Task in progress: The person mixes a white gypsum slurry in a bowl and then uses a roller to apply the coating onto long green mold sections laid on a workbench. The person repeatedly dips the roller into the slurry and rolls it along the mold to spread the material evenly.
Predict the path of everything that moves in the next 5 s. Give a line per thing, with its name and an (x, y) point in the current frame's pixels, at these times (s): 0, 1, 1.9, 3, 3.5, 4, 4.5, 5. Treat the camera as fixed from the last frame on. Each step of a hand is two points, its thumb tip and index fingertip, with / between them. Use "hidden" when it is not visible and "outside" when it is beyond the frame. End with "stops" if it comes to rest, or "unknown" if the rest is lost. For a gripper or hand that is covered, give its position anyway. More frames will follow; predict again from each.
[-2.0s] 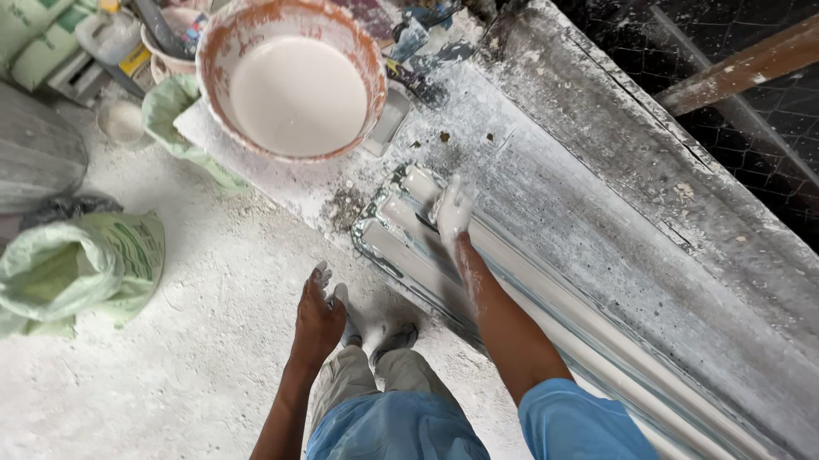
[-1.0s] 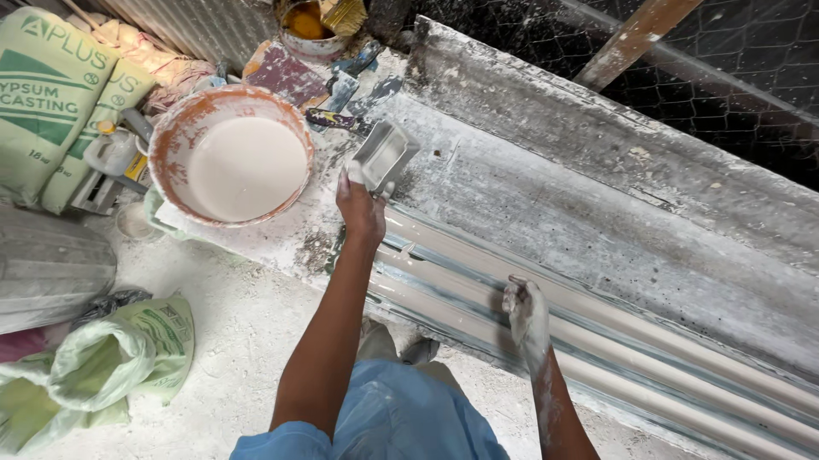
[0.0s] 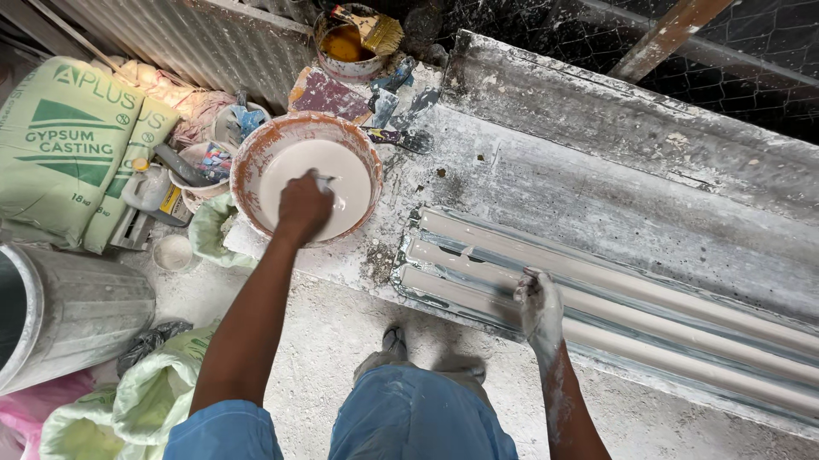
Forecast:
small rectangular plastic scoop: (322, 185) (431, 180) (451, 205) (725, 266) outside outside outside outside
left hand: (326, 189)/(314, 171) (409, 184)/(406, 171) (436, 205)/(429, 189) (717, 262)/(703, 242) outside outside outside outside
right hand: (546, 275)/(533, 276) (610, 313)/(600, 307) (629, 332)/(619, 324) outside outside outside outside outside

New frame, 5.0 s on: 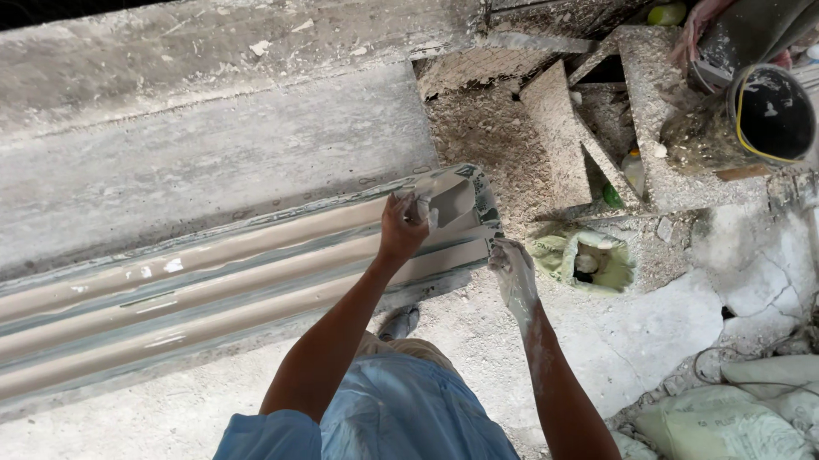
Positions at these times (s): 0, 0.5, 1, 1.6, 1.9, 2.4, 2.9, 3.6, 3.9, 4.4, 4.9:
small rectangular plastic scoop: (447, 202) (364, 222) (221, 247) outside outside outside outside outside outside outside outside
left hand: (433, 213)/(419, 192) (361, 242)/(333, 226) (226, 270)/(191, 255) outside outside outside outside outside outside outside outside
right hand: (507, 246)/(499, 243) (478, 225)/(469, 222) (410, 212)/(400, 212) (132, 267)/(125, 268) outside outside outside outside outside outside outside

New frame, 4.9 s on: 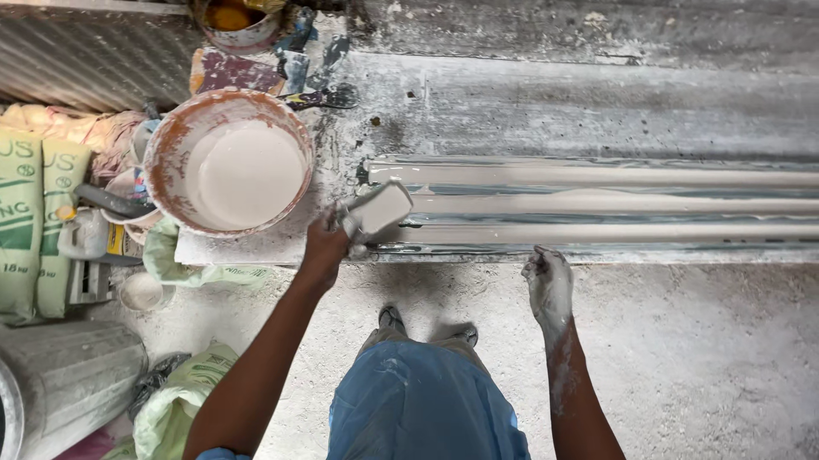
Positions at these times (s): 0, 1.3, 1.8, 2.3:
small rectangular plastic scoop: (379, 211) (439, 205) (557, 195) (715, 176)
left hand: (355, 217)/(347, 204) (429, 213)/(415, 183) (545, 201)/(538, 176) (701, 189)/(697, 160)
right hand: (547, 252)/(539, 249) (566, 272)/(559, 267) (674, 290)/(665, 283) (780, 276)/(769, 271)

